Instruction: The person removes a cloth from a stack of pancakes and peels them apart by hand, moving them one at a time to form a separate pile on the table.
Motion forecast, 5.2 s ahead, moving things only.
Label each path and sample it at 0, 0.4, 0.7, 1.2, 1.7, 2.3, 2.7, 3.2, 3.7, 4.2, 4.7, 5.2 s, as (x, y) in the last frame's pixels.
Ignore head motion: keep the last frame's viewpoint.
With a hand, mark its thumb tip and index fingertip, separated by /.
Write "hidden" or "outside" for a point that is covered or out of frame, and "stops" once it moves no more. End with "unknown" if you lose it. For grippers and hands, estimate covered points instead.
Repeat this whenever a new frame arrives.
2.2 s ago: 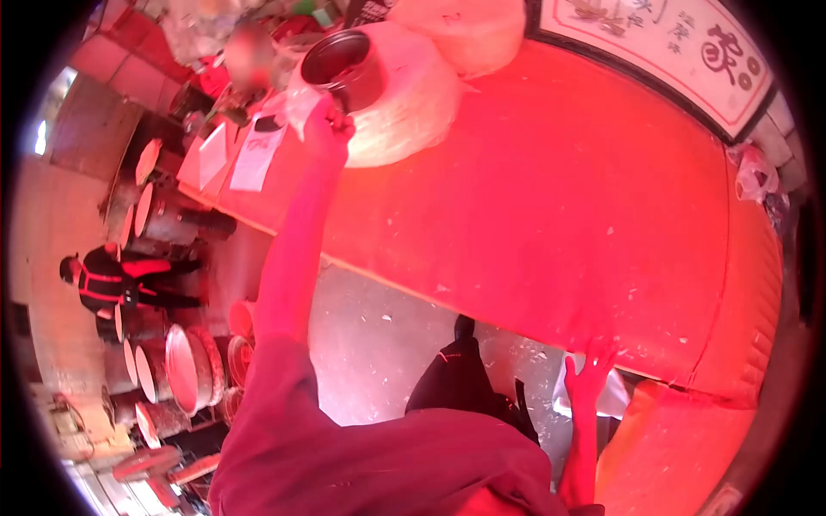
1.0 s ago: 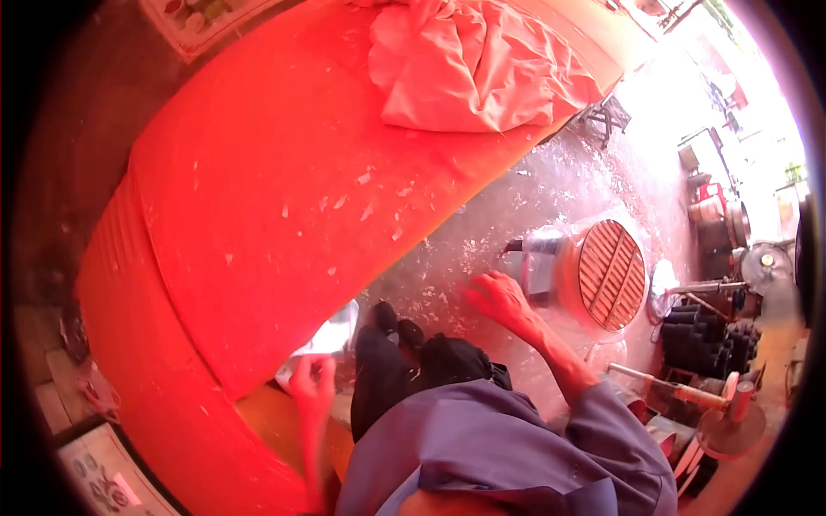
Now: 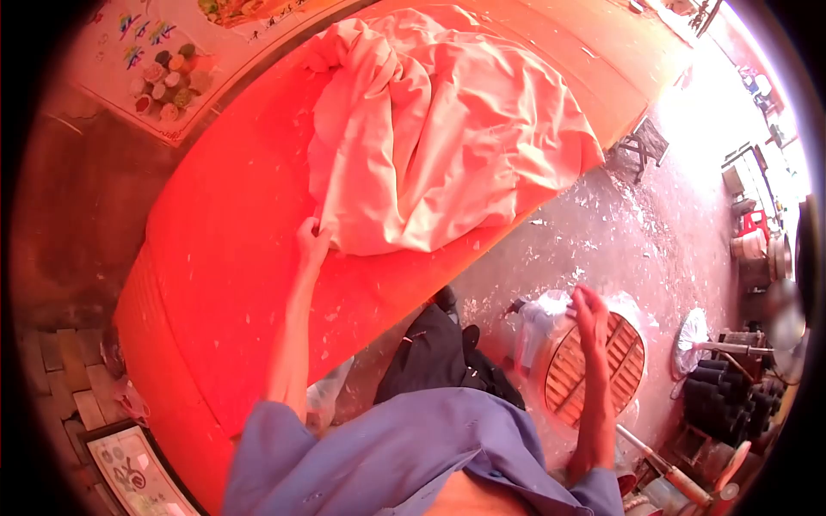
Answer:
pale cloth: (439, 135) (433, 162) (423, 129) (385, 106) hidden hidden hidden hidden hidden hidden hidden hidden
large stack of pancakes: hidden hidden hidden (433, 143) (433, 143) (433, 143) (441, 147) (446, 144) (454, 131) (443, 116) (442, 107) (453, 116)
left hand: (330, 226)/(323, 228) (274, 203)/(276, 189) (293, 200)/(296, 185) (351, 168)/(349, 156) (401, 209)/(395, 214) (396, 210)/(402, 210) (404, 199)/(405, 196) (412, 203)/(406, 196) (449, 221)/(447, 212) (500, 114)/(489, 113) (474, 87)/(455, 81) (479, 107)/(472, 103)
right hand: (577, 292)/(576, 286) (582, 158)/(587, 166) outside (413, 165)/(375, 125) outside (538, 81)/(536, 97) (524, 74)/(521, 88) (527, 78)/(520, 94) (519, 60)/(504, 75) (502, 21)/(490, 42) (527, 80)/(518, 111) (509, 81)/(502, 90)

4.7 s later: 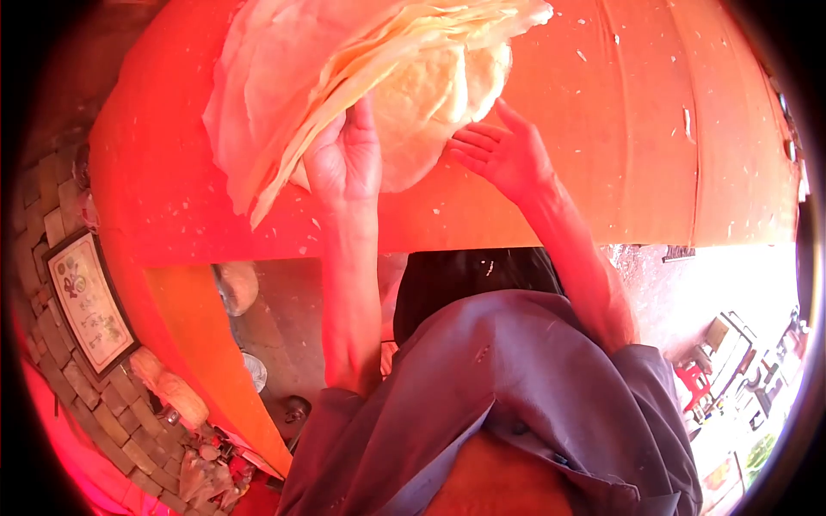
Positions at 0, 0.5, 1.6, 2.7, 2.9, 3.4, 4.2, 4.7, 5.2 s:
large stack of pancakes: (355, 71) (364, 89) (355, 92) hidden (734, 115) (728, 125) stops
bunch of thin pancakes: hidden hidden hidden hidden hidden (730, 109) (720, 86) (715, 88) (719, 62)
left hand: (331, 104)/(327, 73) (329, 137)/(338, 116) (345, 80)/(364, 64) unknown
right hand: (503, 101)/(469, 126) (449, 93)/(438, 95) (569, 44)/(565, 34) unknown

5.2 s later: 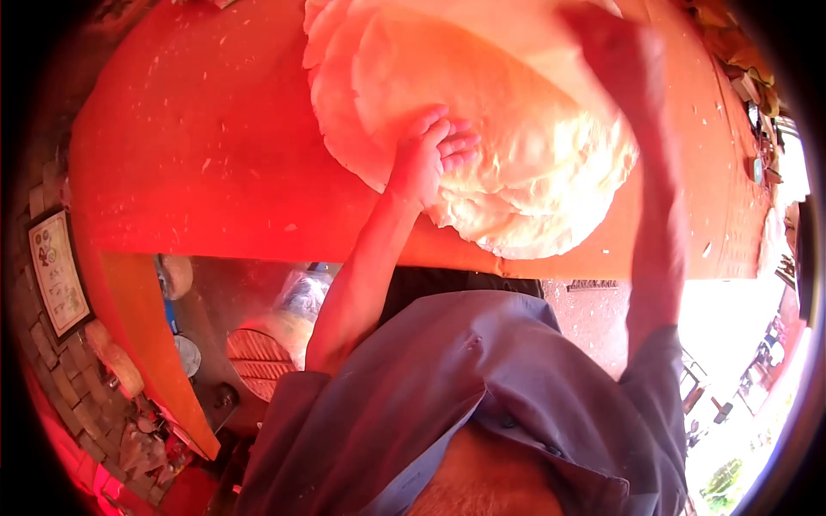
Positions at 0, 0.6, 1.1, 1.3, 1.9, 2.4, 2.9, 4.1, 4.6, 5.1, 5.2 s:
bunch of thin pancakes: (510, 26) (660, 37) (471, 37) (457, 85) (461, 101) (440, 86) (704, 45) (454, 114) (505, 45) (547, 50) (554, 21)
left hand: (444, 122)/(447, 113) (443, 129)/(444, 116) (406, 156)/(403, 145) (389, 165)/(390, 158) (400, 160)/(414, 150) (434, 155)/(445, 145) (454, 138)/(454, 119) (397, 179)/(416, 171) (439, 180)/(441, 173) (461, 158)/(466, 161) (467, 153)/(471, 155)

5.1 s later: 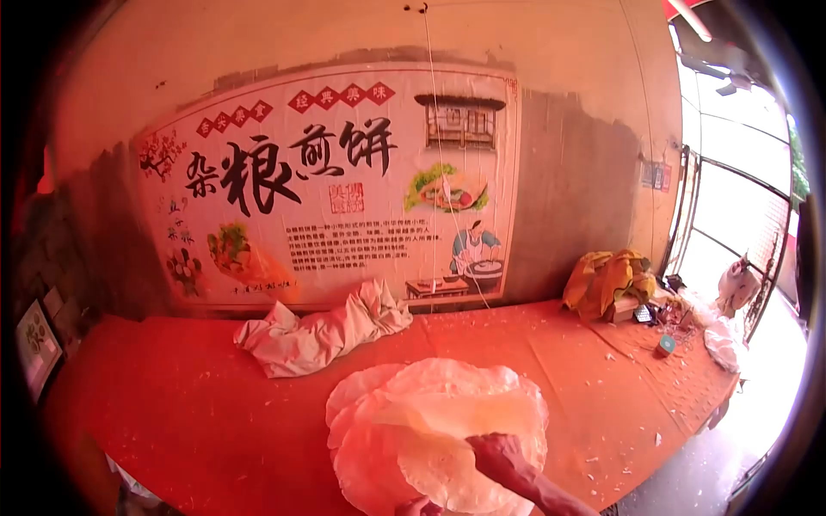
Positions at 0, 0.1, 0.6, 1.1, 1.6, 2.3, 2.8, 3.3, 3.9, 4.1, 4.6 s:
bunch of thin pancakes: (445, 432) (452, 415) (489, 362) (440, 455) (455, 449) (451, 432) (470, 424) (439, 443) (436, 438) (461, 413) (448, 429)
left hand: (427, 495)/(431, 496) (429, 490)/(432, 492) (429, 483)/(434, 484) (411, 486)/(432, 482) (416, 483)/(427, 478) (411, 483)/(421, 481) (411, 487)/(413, 490) (420, 486)/(426, 486) (413, 487)/(423, 483) (408, 500)/(412, 498) (391, 493)/(390, 491)
right hand: (479, 449)/(470, 445) (470, 459)/(468, 457) (507, 402)/(502, 398) (491, 453)/(485, 451) (476, 490)/(471, 483) (483, 447)/(480, 444) (488, 428)/(491, 421) (456, 476)/(448, 464) (461, 459)/(455, 455) (468, 419)/(465, 421) (458, 446)/(444, 442)

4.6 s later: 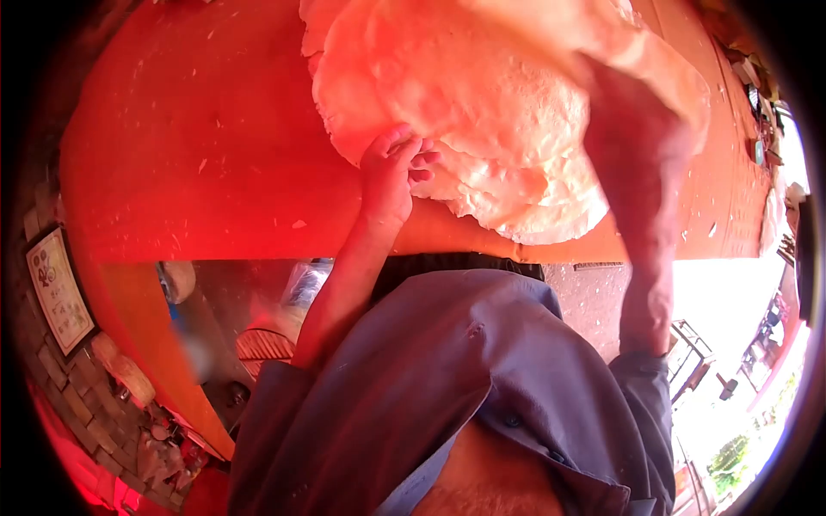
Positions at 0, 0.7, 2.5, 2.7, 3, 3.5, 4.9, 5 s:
bunch of thin pancakes: (594, 39) (490, 64) (555, 66) (553, 73) (562, 52) (539, 101) (684, 132) (570, 145)
left hand: (416, 137)/(413, 129) (422, 123)/(438, 125) (506, 119)/(509, 124) (520, 110)/(522, 111) (493, 139)/(495, 140) (452, 168)/(456, 171) (367, 192)/(364, 188) (373, 196)/(377, 190)
right hand: (606, 90)/(576, 63) (483, 123)/(477, 110) (554, 117)/(545, 93) (544, 132)/(543, 102) (622, 96)/(615, 84) (550, 172)/(546, 145) (660, 185)/(650, 145) (625, 204)/(606, 152)

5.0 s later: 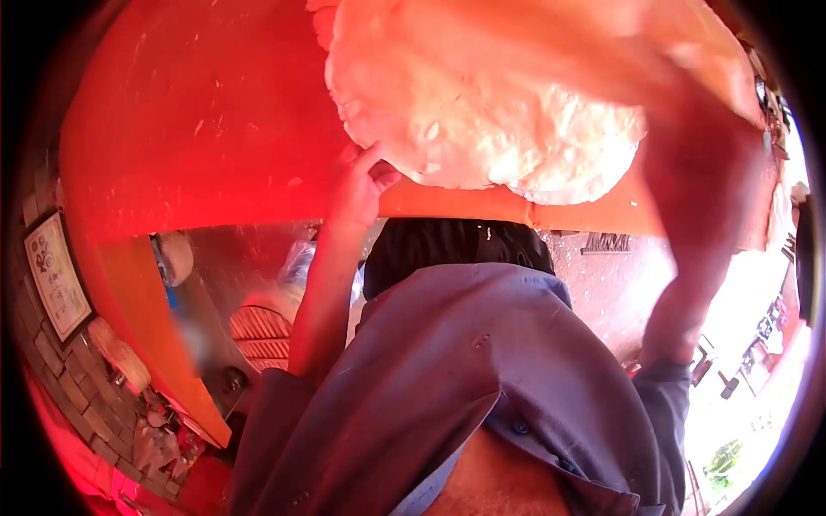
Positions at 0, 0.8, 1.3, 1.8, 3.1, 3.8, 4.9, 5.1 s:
bunch of thin pancakes: (594, 45) (586, 63) (441, 93) (424, 88) (652, 106) hidden (502, 70) (495, 67)
left hand: (376, 144)/(380, 139) (402, 195)/(406, 200) (355, 164)/(347, 145) (335, 159)/(361, 146) (365, 92)/(379, 78) (446, 64)/(503, 76) (395, 92)/(385, 85) (399, 91)/(386, 87)
right hand: (658, 110)/(631, 50) (629, 46)/(632, 39) (461, 180)/(455, 168) (418, 181)/(420, 171) unknown

